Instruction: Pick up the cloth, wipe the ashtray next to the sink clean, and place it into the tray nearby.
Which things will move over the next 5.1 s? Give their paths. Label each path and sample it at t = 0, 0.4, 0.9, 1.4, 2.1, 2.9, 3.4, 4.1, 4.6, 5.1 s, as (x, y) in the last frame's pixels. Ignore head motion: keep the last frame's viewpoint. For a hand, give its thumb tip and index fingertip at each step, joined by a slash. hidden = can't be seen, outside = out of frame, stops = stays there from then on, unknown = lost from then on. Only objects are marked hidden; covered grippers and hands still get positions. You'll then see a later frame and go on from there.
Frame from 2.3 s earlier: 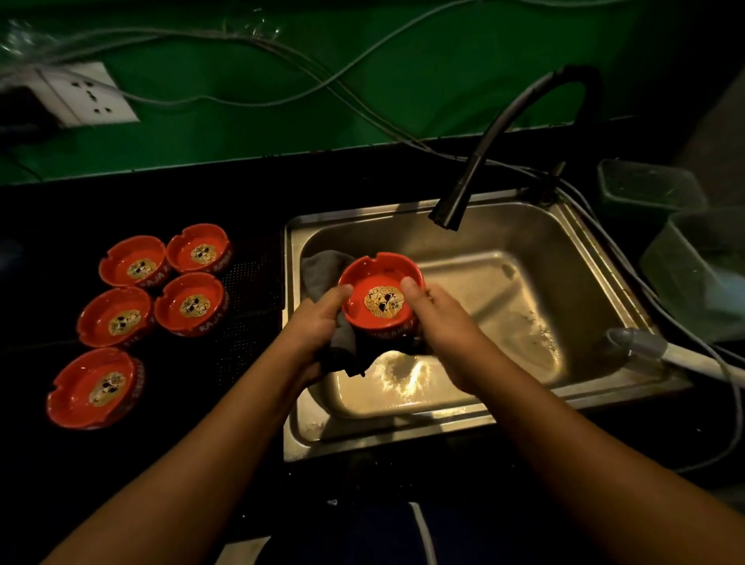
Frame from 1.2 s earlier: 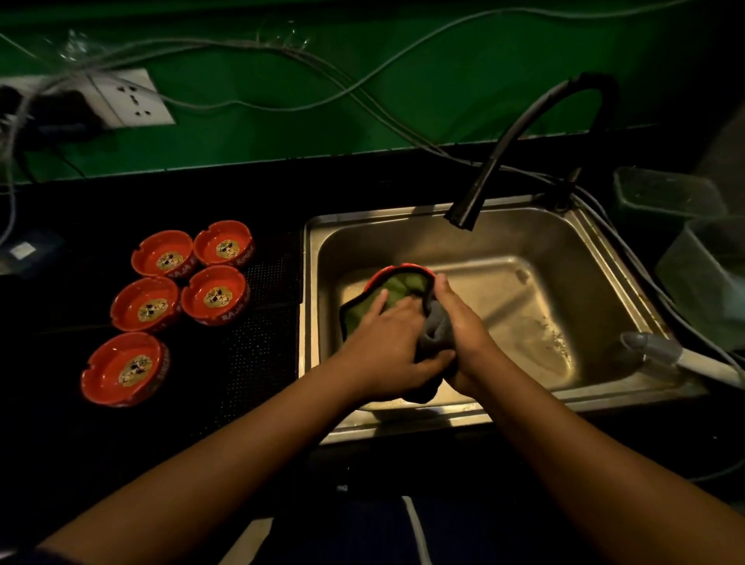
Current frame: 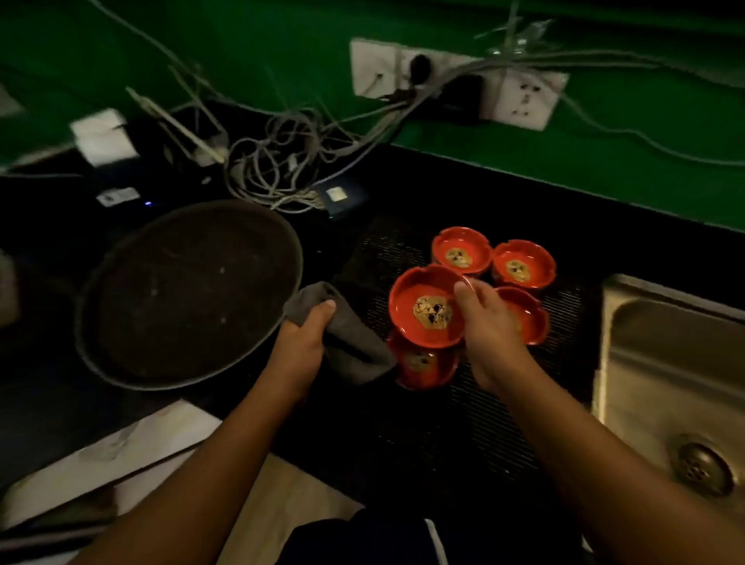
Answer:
dark grey cloth: (347, 338) (237, 364) (243, 354) (250, 338) (389, 332) (525, 422) (588, 489) (599, 444) (537, 395) (571, 392)
red ashtray: (430, 306) (268, 290) (256, 298) stops
red ashtray: (424, 362) hidden hidden hidden hidden (437, 362) (521, 388) (543, 407) (552, 407) (529, 402)
left hand: (331, 301)/(339, 299) (215, 327)/(222, 323) (224, 323)/(228, 317) (241, 321)/(246, 321) (386, 308)/(381, 297) (423, 334)/(422, 325) (492, 378)/(519, 367) (546, 394)/(544, 390) (532, 347)/(582, 409) (540, 355)/(585, 407)
right hand: (459, 279)/(452, 278) (283, 262)/(291, 262) (271, 272)/(281, 265) (283, 279)/(290, 284) (412, 288)/(376, 300) (530, 410)/(521, 393) (625, 486)/(586, 460) (592, 429)/(626, 418) (528, 422)/(523, 377) (541, 415)/(556, 379)

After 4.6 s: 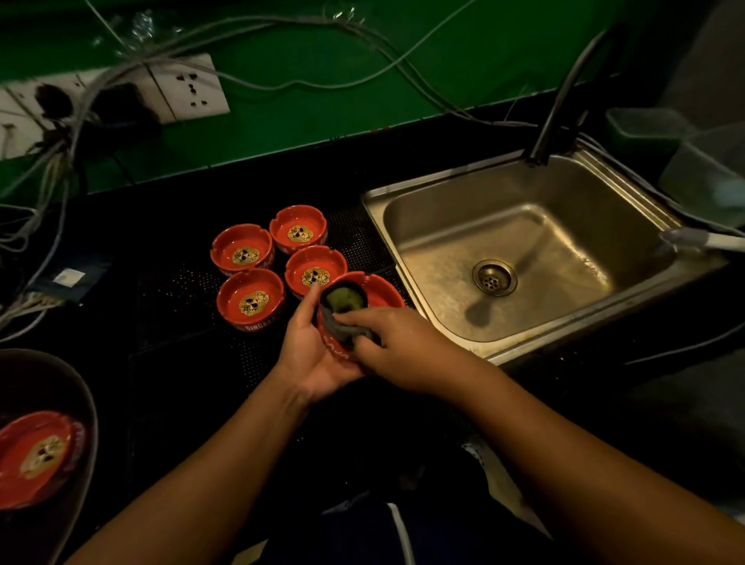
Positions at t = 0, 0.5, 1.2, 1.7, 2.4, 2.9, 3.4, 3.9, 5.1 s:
dark grey cloth: (345, 312) (369, 292) (348, 317) (358, 315) (343, 312) (428, 280) (398, 366) (374, 379) (345, 364)
red ashtray: (362, 312) (350, 322) (343, 306) (342, 308) (348, 304) (343, 306) (372, 306) (370, 315) (380, 324)
left hand: (320, 282)/(378, 297) (329, 283)/(383, 294) (316, 271)/(363, 291) (317, 271)/(365, 294) (317, 268)/(371, 290) (304, 269)/(365, 287) (303, 283)/(351, 315) (328, 296)/(381, 312) (363, 278)/(379, 292)
right hand: (351, 336)/(329, 308) (362, 324)/(357, 291) (362, 336)/(335, 325) (364, 339)/(340, 319) (351, 333)/(328, 300) (450, 247)/(439, 224) (384, 283)/(378, 275) (389, 296)/(386, 280) (392, 277)/(391, 297)

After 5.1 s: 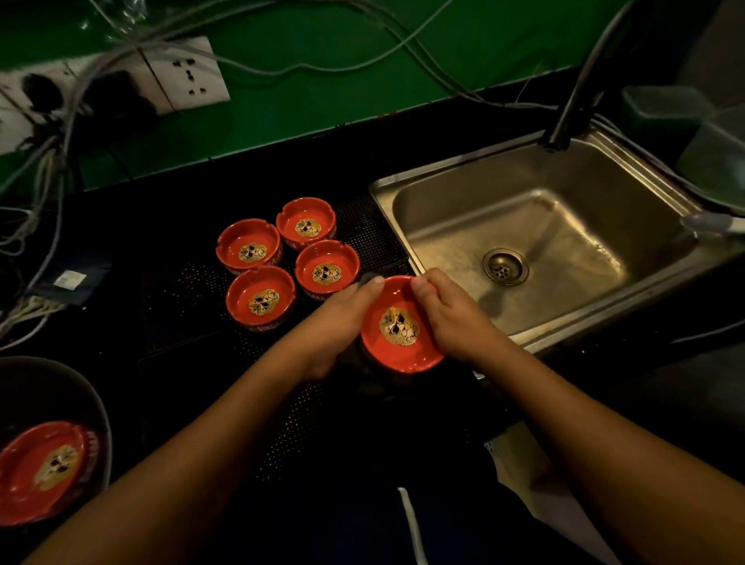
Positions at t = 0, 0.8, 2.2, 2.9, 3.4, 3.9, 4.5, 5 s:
dark grey cloth: (367, 367) (377, 258) (374, 351) (393, 380) (426, 302) (393, 307) (418, 276) (412, 277)
red ashtray: (402, 324) (404, 302) (404, 299) (402, 326) (361, 328) (369, 315) (369, 297) (369, 299)
left hand: (383, 277)/(399, 290) (383, 261)/(391, 251) (380, 267)/(391, 262) (381, 267)/(387, 278) (340, 297)/(353, 287) (353, 284)/(370, 281) (347, 267)/(355, 260) (341, 258)/(356, 272)
right hand: (413, 275)/(411, 296) (428, 262)/(412, 272) (441, 257)/(421, 264) (423, 281)/(400, 296) (451, 267)/(445, 286) (396, 299)/(394, 258) (396, 278)/(394, 279) (393, 278)/(397, 273)

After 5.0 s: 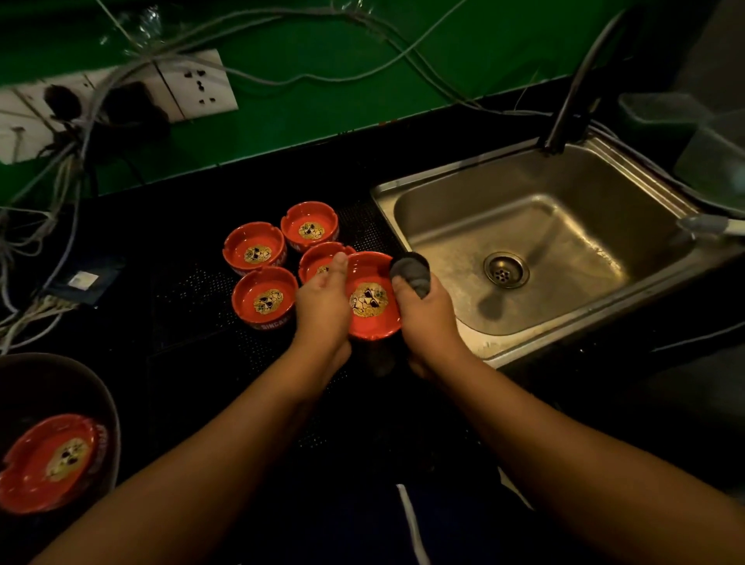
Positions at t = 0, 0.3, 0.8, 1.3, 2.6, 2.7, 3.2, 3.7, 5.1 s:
dark grey cloth: (411, 275) (415, 274) (423, 247) (371, 294) (385, 278) (393, 294) (397, 278) (467, 315) (421, 306)
red ashtray: (369, 296) (375, 290) (359, 303) (357, 293) (373, 280) (375, 282) (383, 285) (423, 305) (391, 340)
left hand: (342, 255)/(357, 269) (340, 252)/(369, 268) (322, 266)/(379, 281) (331, 256)/(382, 268) (363, 230)/(402, 253) (364, 232)/(401, 258) (366, 240)/(410, 260) (362, 263)/(407, 296) (375, 311)/(403, 312)
right hand: (393, 276)/(396, 271) (402, 286)/(397, 282) (414, 236)/(429, 207) (370, 309)/(358, 272) (388, 267)/(392, 269) (385, 285)/(388, 288) (394, 271)/(388, 262) (430, 314)/(411, 297) (439, 372)/(399, 303)

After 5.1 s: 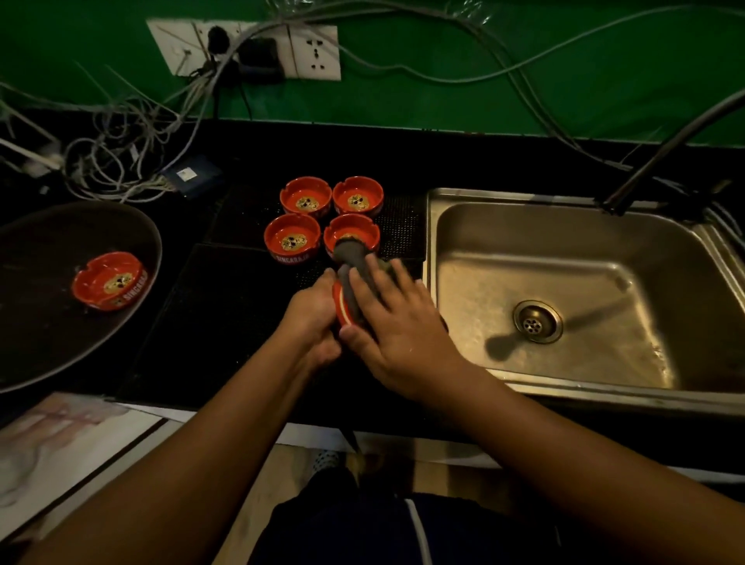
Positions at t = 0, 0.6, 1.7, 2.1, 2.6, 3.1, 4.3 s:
dark grey cloth: (359, 274) (293, 269) (175, 260) (195, 258) (293, 286) (353, 320) (326, 194)
red ashtray: (346, 303) (235, 291) (111, 226) stops
red ashtray: (292, 238) (292, 238) (292, 238) (292, 238) (298, 238) (293, 252) (306, 264)
left hand: (339, 271)/(361, 282) (204, 260)/(221, 264) (129, 235)/(131, 244) (150, 223)/(157, 216) (280, 228)/(279, 233) (278, 253)/(280, 228) (307, 241)/(318, 254)
right hand: (340, 327)/(348, 266) (290, 256)/(282, 251) (173, 238)/(173, 244) (197, 230)/(204, 234) (308, 262)/(313, 268) (370, 299)/(375, 304) (334, 156)/(362, 146)

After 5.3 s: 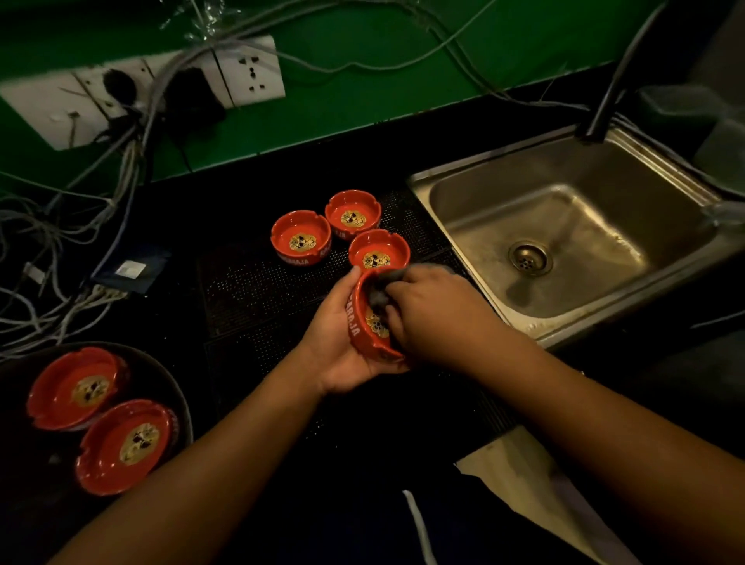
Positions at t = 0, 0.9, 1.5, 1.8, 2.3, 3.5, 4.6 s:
dark grey cloth: (387, 289) (383, 289) (404, 324) (418, 314) (419, 314) (428, 333) (401, 350)
red ashtray: (375, 317) (371, 308) (383, 311) (430, 300) (442, 304) (456, 303) (431, 318)
left hand: (358, 269)/(410, 284) (354, 263)/(405, 276) (363, 264)/(404, 289) (406, 292)/(401, 279) (432, 349)/(428, 289) (445, 317)/(445, 285) (441, 282)/(425, 272)
right hand: (383, 302)/(389, 296) (376, 325)/(362, 300) (418, 295)/(394, 304) (427, 298)/(415, 302) (428, 306)/(422, 321) (457, 272)/(430, 265) (416, 317)/(447, 254)

